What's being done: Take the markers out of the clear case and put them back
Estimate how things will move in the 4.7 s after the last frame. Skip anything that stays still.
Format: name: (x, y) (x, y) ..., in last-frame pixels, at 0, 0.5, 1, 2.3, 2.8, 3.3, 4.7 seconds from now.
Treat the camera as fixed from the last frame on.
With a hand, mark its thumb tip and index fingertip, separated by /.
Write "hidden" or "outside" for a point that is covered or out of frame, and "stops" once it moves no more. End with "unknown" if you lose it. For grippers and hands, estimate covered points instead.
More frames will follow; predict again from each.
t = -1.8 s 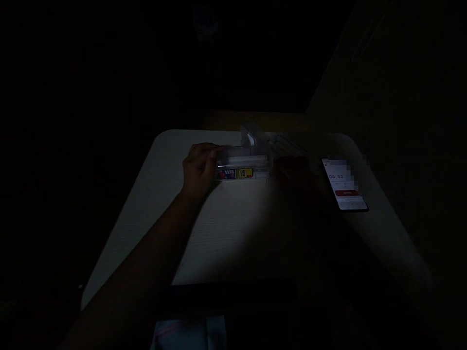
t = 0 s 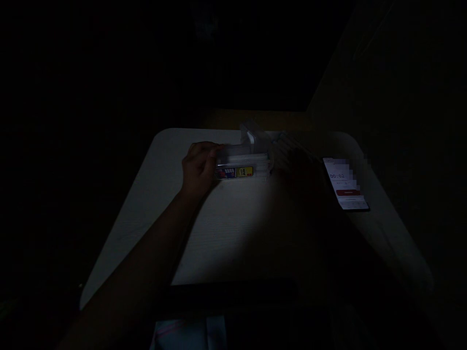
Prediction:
white marker: hidden hidden hidden (279, 163) (302, 151) hidden hidden
right hand: (282, 170)/(281, 150) (278, 165)/(273, 150) (271, 169)/(265, 159) (289, 166)/(281, 160) (319, 154)/(313, 149) unknown

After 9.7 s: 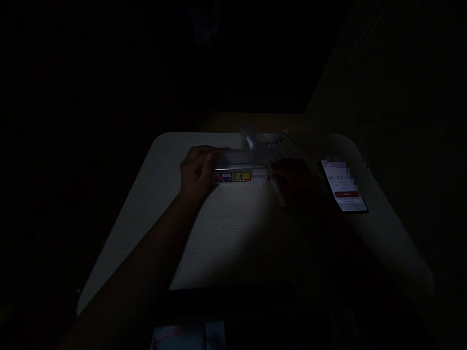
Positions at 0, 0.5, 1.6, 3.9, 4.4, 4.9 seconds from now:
white marker: (254, 170) (306, 147) hidden hidden hidden hidden
white marker: hidden hidden (244, 172) hidden (305, 147) (301, 150)
right hand: (274, 173)/(267, 171) (325, 152)/(316, 148) (271, 175)/(266, 174) unknown

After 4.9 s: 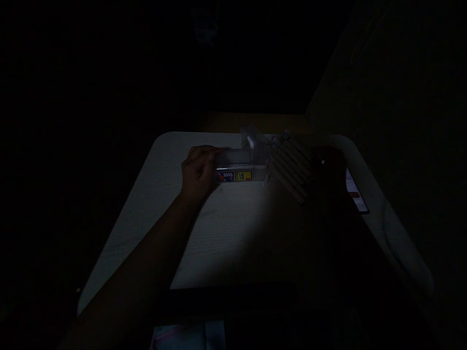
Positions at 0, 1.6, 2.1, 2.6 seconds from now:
right hand: (309, 153)/(305, 152) (336, 157)/(330, 155) (324, 162)/(324, 162) unknown

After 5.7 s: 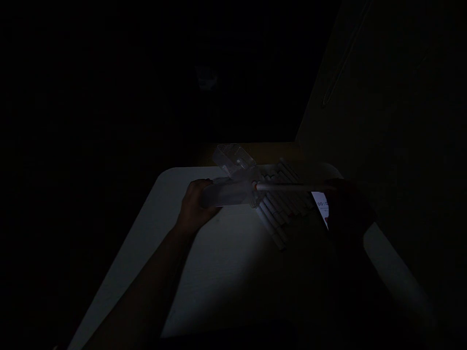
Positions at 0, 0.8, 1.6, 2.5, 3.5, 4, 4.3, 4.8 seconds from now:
white marker with red end: (290, 188) (265, 194) (242, 195) stops
white marker with green end: hidden hidden hidden (292, 181) (293, 182) (296, 186) (304, 181) (312, 183)
right hand: (327, 190)/(322, 183) (296, 196)/(289, 187) (276, 207)/(263, 192) (305, 203)/(306, 204) (300, 202)/(306, 205) (313, 191)/(311, 186) (325, 187)/(320, 182) (341, 185)/(343, 177)

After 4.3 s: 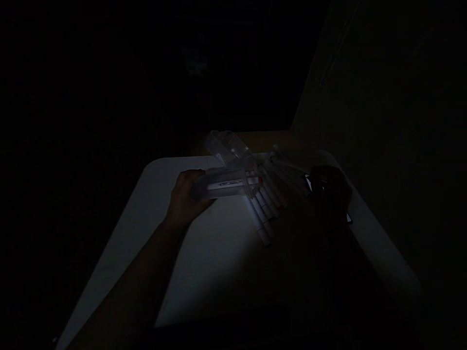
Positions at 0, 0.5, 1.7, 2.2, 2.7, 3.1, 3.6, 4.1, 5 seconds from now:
white marker with green end: (295, 169) (302, 171) (272, 183) (261, 185) (252, 186) (245, 187) (237, 187) (233, 188) (231, 187)
right hand: (315, 175)/(311, 170) (331, 172)/(333, 163) (298, 183)/(296, 171) (289, 187)/(286, 178) (282, 189)/(275, 181) (275, 193)/(264, 181) (265, 201)/(258, 183) (261, 204)/(253, 182) (272, 192)/(271, 177)

